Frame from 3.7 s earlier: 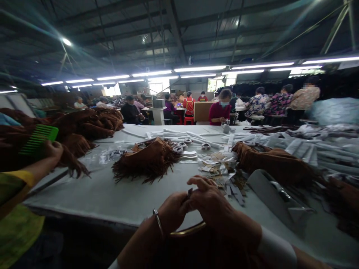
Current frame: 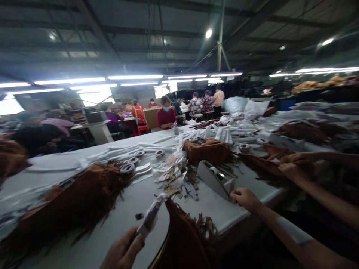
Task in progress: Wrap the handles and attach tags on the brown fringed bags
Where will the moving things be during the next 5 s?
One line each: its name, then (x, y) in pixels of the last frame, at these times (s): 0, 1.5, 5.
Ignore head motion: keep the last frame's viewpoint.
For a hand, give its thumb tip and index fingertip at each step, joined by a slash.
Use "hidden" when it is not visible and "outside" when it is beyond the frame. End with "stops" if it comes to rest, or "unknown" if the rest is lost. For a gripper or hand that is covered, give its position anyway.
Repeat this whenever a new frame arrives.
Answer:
brown fringed bag: (182, 241) (181, 267) (210, 148)
left hand: (146, 233)/(147, 242) (137, 246)/(141, 248) (87, 187)/(83, 183)
right hand: (228, 194)/(232, 200) (138, 242)/(147, 248) unknown

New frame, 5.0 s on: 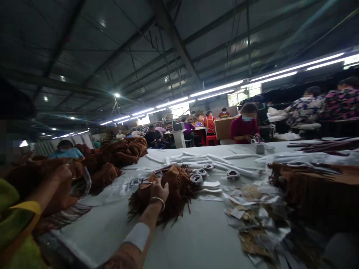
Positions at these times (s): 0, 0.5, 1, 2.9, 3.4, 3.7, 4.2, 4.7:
brown fringed bag: (163, 191) (148, 167) outside hidden hidden hidden hidden hidden
left hand: (170, 186)/(168, 181) (151, 156)/(151, 157) outside unknown

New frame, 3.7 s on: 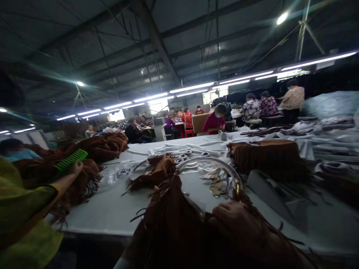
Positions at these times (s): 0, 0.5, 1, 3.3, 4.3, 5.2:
brown fringed bag: (188, 235) (201, 247) (201, 254) outside (203, 247) (214, 232)
left hand: (170, 181)/(172, 180) (147, 174)/(174, 178) (160, 197)/(172, 175) (203, 232)/(203, 229) unknown
right hand: (211, 218)/(219, 225) (209, 220)/(217, 225) (210, 226)/(215, 229) unknown

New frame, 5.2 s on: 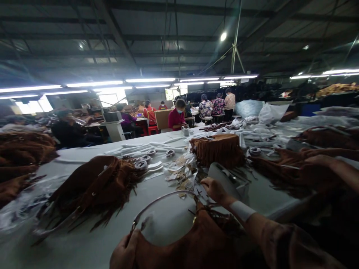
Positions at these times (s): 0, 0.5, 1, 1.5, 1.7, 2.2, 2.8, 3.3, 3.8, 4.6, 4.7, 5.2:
brown fringed bag: (182, 250) (178, 246) (181, 241) outside outside outside outside outside outside outside outside outside
white hang tag: hidden hidden (188, 167) (172, 246) (172, 247) (159, 257) (158, 261) hidden hidden hidden hidden hidden
left hand: (137, 230)/(138, 236) (137, 229)/(137, 234) (134, 230)/(132, 232) (160, 224)/(159, 212) (144, 233)/(149, 237) (148, 248)/(151, 234) (136, 244)/(138, 255) (123, 231)/(125, 241) (132, 226)/(132, 234) (112, 228)/(111, 234) (120, 231)/(117, 237) (120, 243)/(119, 252)
right hand: (204, 184)/(201, 186) (191, 187)/(191, 188) (190, 165)/(191, 169) (149, 213)/(151, 226) (148, 224)/(150, 221) (137, 229)/(141, 229) (140, 255)/(134, 236) (135, 234)/(138, 242) (135, 227)/(135, 233) (137, 234)/(143, 235) (133, 239)/(136, 231) (117, 250)/(119, 255)

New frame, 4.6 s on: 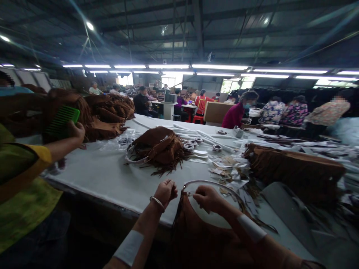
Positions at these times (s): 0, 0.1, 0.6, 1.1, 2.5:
brown fringed bag: (205, 241) (205, 242) (207, 248) (207, 252) (212, 246)
left hand: (176, 180)/(174, 184) (181, 185)/(177, 188) (188, 194)/(182, 199) (187, 195)/(181, 199) (161, 188)/(152, 190)
right hand: (193, 196)/(196, 200) (192, 197)/(192, 193) (183, 197)/(181, 200) (187, 202)/(186, 204) (217, 188)/(216, 187)

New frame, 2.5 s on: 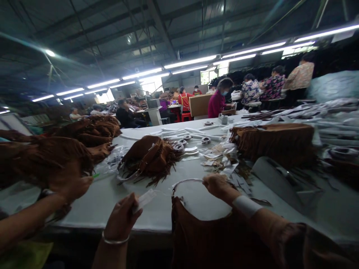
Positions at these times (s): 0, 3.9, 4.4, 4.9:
brown fringed bag: (210, 241) hidden hidden (199, 114)
right hand: (206, 183)/(205, 182) (204, 134)/(202, 136) (205, 133)/(205, 134) (210, 104)/(209, 114)

